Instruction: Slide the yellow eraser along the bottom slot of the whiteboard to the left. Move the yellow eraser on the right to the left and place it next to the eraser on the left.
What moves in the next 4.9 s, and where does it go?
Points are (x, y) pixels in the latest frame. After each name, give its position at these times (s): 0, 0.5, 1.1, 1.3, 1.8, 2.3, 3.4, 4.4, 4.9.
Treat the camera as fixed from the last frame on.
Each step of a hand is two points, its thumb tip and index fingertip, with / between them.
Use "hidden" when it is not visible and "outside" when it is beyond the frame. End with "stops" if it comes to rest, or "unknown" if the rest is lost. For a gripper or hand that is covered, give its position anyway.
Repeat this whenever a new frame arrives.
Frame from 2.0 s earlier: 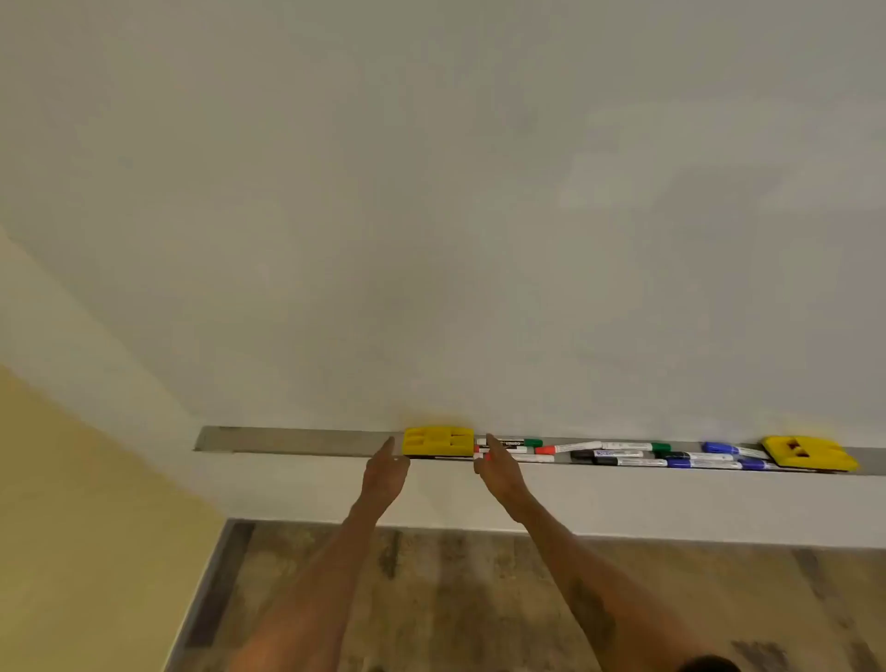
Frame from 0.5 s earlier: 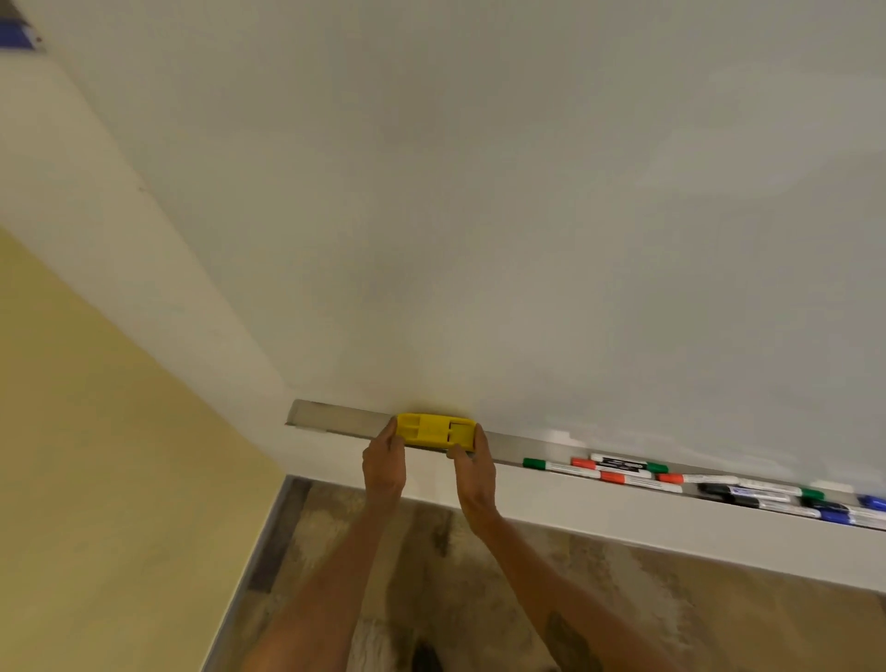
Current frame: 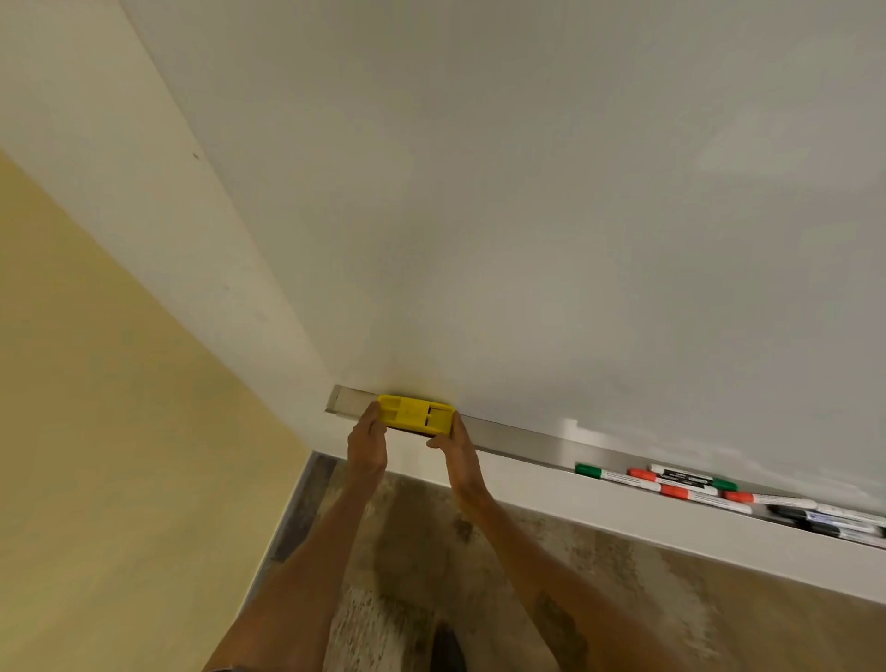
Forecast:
left hand: (375, 419)/(380, 407) (377, 422)/(379, 410) (403, 417)/(389, 399) (427, 423)/(417, 405) (528, 455)/(516, 423) (689, 491)/(668, 452) outside outside outside
right hand: (432, 442)/(433, 415) (427, 435)/(430, 415) (429, 447)/(449, 410) (454, 451)/(473, 412) (554, 473)/(577, 436) (742, 517)/(770, 480) outside outside outside

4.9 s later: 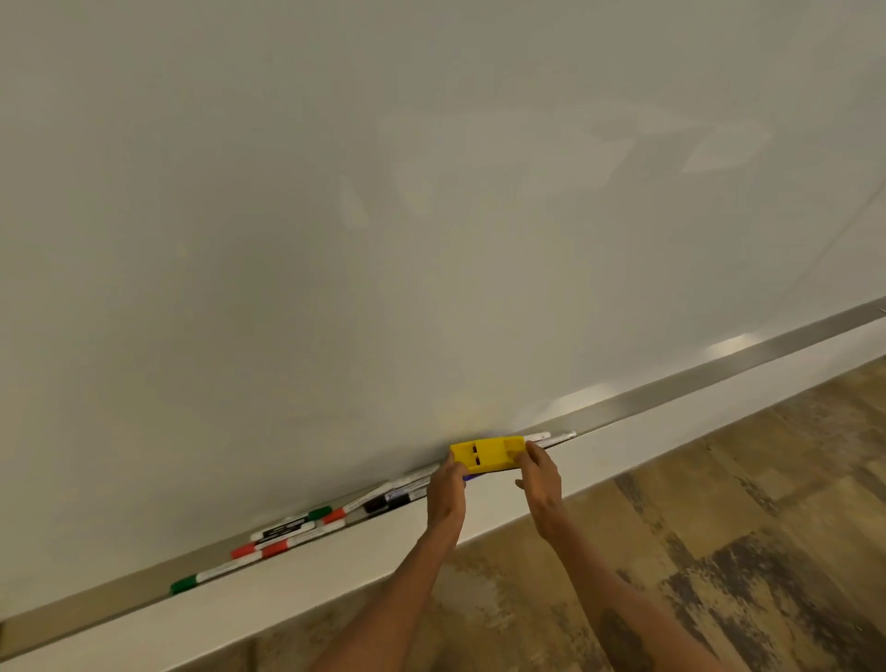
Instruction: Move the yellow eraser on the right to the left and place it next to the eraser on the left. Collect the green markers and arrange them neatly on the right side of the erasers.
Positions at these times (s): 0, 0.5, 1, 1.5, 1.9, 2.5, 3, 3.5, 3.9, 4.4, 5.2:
yellow eraser: (487, 454) (391, 493) (230, 531) (134, 561) (110, 571) (91, 576) stops
green-capped marker: (215, 572) (215, 572) (215, 572) (215, 572) (215, 572) (215, 572) (215, 572) (253, 543) (251, 553) (300, 562) (334, 495)
green-capped marker: (291, 524) (291, 524) (291, 524) (291, 524) (291, 524) (291, 524) (291, 524) (291, 524) (291, 524) (332, 501) (351, 479)
left hand: (466, 466)/(471, 469) (352, 511)/(363, 503) (166, 563)/(185, 553) (67, 588)/(74, 577) (62, 608)/(44, 581) (47, 617)/(25, 592) (153, 564)/(159, 550) (233, 584)/(236, 581) (238, 545)/(250, 543) (284, 542)/(294, 543) (324, 486)/(333, 476)
right hand: (521, 453)/(521, 445) (420, 496)/(427, 483) (247, 537)/(254, 518) (138, 568)/(145, 550) (113, 577)/(111, 558) (77, 594)/(81, 570) (240, 549)/(234, 524) (266, 542)/(246, 525) (266, 563)/(240, 548) (354, 500)/(344, 483) (336, 477)/(324, 458)

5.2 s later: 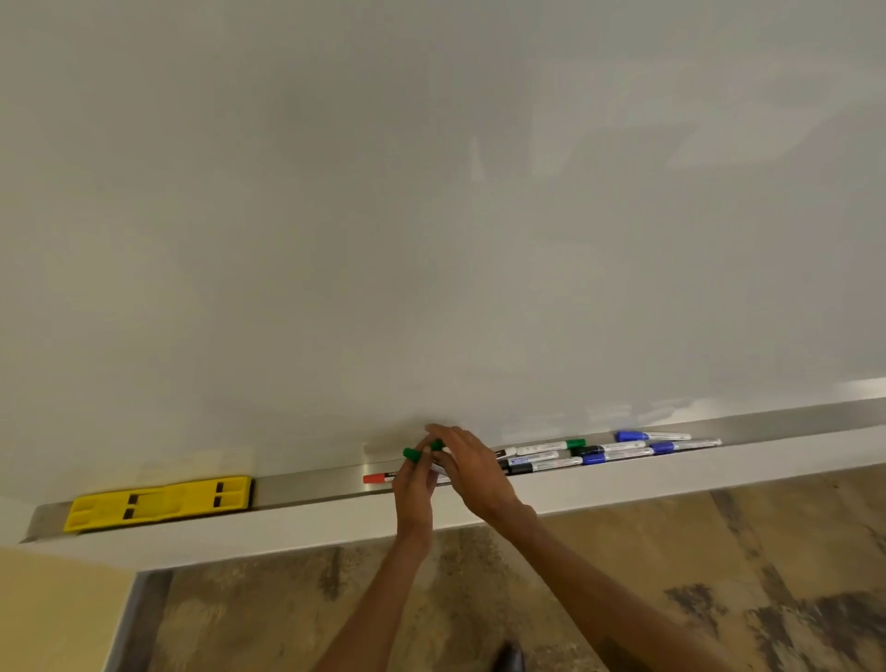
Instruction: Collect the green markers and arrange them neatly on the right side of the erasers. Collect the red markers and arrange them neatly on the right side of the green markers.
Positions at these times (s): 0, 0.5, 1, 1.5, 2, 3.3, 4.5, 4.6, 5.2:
green-capped marker: (431, 463) (480, 490) (502, 498) (508, 499) (507, 487) (321, 509) (294, 494) stops
green-capped marker: (450, 450) (483, 486) (504, 494) (510, 496) (509, 481) (328, 497) (296, 484) stops
green-capped marker: (550, 446) (550, 446) (545, 447) (551, 447) (543, 441) (332, 487) (298, 476) stops
left hand: (425, 454)/(433, 444) (466, 472)/(476, 471) (503, 483)/(497, 476) (509, 483)/(506, 476) (512, 469)/(508, 462) (312, 494)/(316, 491) (290, 513)/(273, 488) (297, 521)/(272, 491) (332, 508)/(329, 492)
right hand: (440, 448)/(430, 427) (539, 452)/(532, 435) (574, 452)/(562, 433) (575, 464)/(566, 434) (564, 453)/(549, 433) (352, 497)/(349, 487) (324, 484)/(324, 479) (321, 484)/(321, 476) (366, 478)/(361, 467)

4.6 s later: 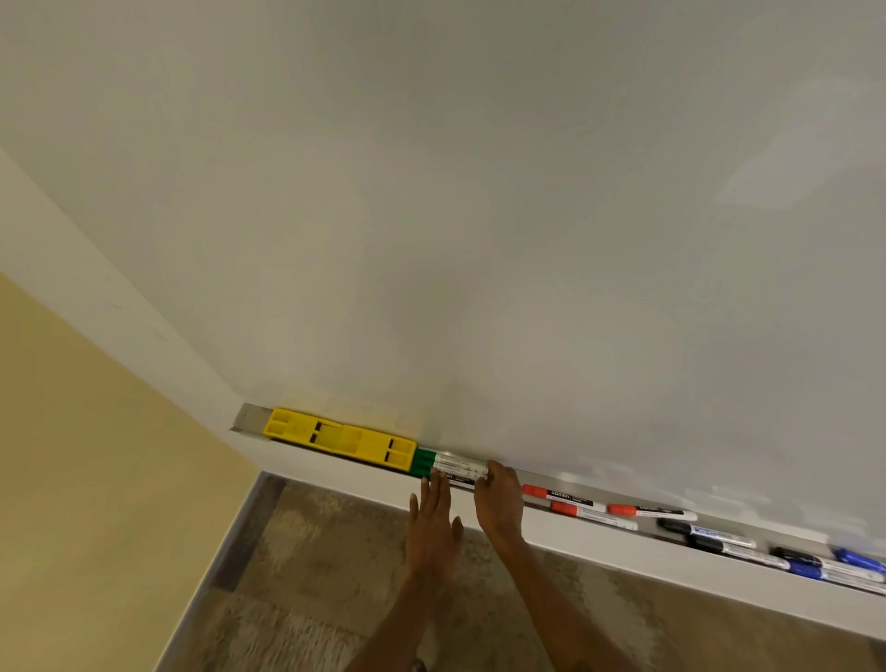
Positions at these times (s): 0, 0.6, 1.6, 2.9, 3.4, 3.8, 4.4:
red-capped marker: (562, 497) (559, 495) (587, 503) (597, 543) (603, 555) (596, 530) (538, 515)
red-capped marker: (594, 517) (594, 517) (604, 520) (595, 555) (601, 568) (599, 548) (537, 526)
red-capped marker: (652, 513) (652, 513) (652, 513) (652, 513) (670, 512) (616, 518) (541, 506)
left hand: (455, 507)/(437, 468) (500, 512)/(494, 492) (565, 530)/(560, 521) (596, 526)/(600, 521) (605, 543)/(600, 533) (611, 521)/(607, 509) (533, 508)/(532, 499)
right hand: (485, 480)/(483, 470) (536, 492)/(530, 478) (603, 509)/(584, 494) (649, 543)/(637, 526) (676, 537)/(668, 518) (613, 529)/(602, 503) (586, 526)/(579, 515)

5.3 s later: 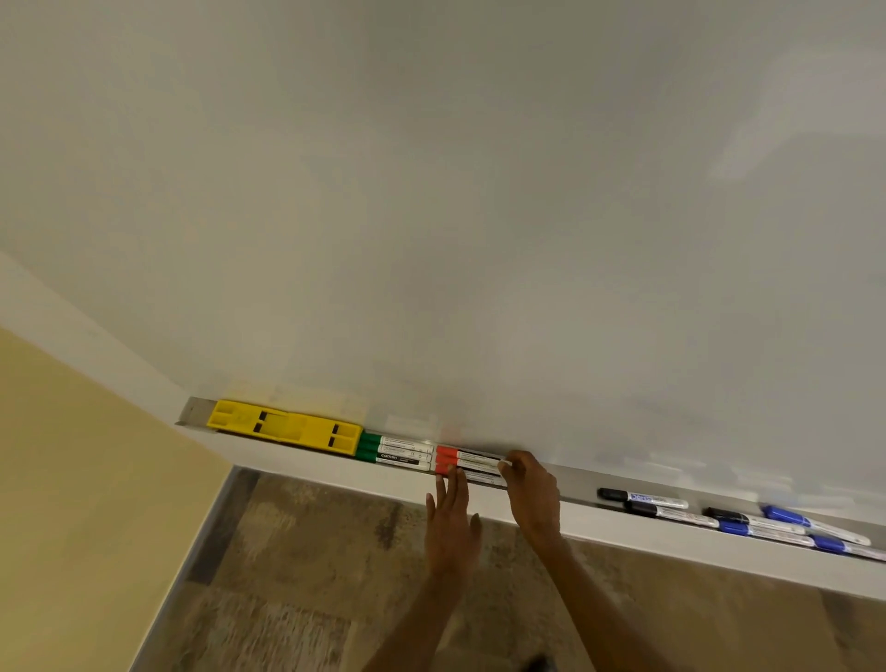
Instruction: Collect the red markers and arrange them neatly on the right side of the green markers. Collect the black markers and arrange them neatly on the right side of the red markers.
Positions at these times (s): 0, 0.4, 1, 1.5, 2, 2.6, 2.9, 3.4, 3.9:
black-capped marker: (642, 499) (642, 499) (642, 499) (639, 498) (641, 498) (605, 535) (625, 530) (651, 543) (649, 537)
black-capped marker: (671, 514) (671, 514) (671, 514) (671, 514) (671, 514) (673, 517) (647, 516) (665, 536) (661, 529)
black-capped marker: (753, 521) (753, 521) (753, 521) (753, 521) (753, 521) (753, 521) (753, 521) (747, 520) (702, 497)
left hand: (475, 504)/(454, 464) (477, 507)/(453, 467) (561, 512)/(566, 502) (630, 526)/(626, 518) (647, 526)/(639, 521) (617, 521)/(612, 513) (637, 520)/(632, 512) (665, 525)/(662, 519) (668, 519)/(657, 505)
right hand: (505, 463)/(506, 460) (511, 472)/(504, 467) (643, 511)/(639, 492) (686, 520)/(670, 495) (686, 513)/(676, 500) (692, 528)/(676, 504) (672, 527)/(653, 512) (732, 526)/(735, 514) (699, 531)/(691, 493)

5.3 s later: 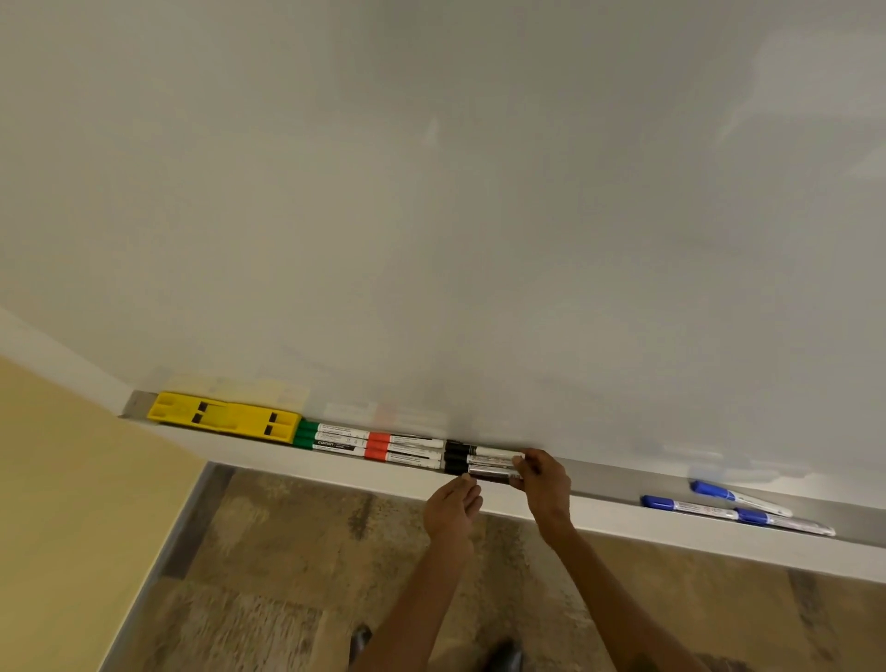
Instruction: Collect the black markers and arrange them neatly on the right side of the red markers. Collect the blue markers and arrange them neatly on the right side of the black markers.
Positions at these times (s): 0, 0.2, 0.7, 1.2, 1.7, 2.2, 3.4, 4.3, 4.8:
blue-capped marker: (689, 509) (689, 509) (689, 509) (673, 506) (625, 498) (618, 515) (619, 519) (568, 491) (562, 487)
blue-capped marker: (741, 499) (741, 499) (741, 499) (741, 499) (741, 499) (736, 500) (637, 511) (578, 482) (568, 477)
blue-capped marker: (786, 524) (786, 524) (786, 524) (786, 524) (786, 524) (786, 524) (764, 525) (582, 471) (572, 467)
left hand: (475, 484)/(476, 489) (470, 481)/(468, 485) (494, 489)/(503, 491) (624, 553)/(619, 553) (653, 494)/(655, 496) (650, 503)/(634, 491) (638, 499)/(634, 490) (577, 472)/(578, 467) (578, 493)/(575, 498)
right hand: (520, 458)/(517, 456) (521, 459)/(523, 474) (548, 470)/(541, 470) (711, 520)/(685, 491) (658, 515)/(644, 496) (744, 510)/(728, 490) (782, 536)/(757, 508) (628, 490)/(621, 482) (614, 479)/(607, 472)

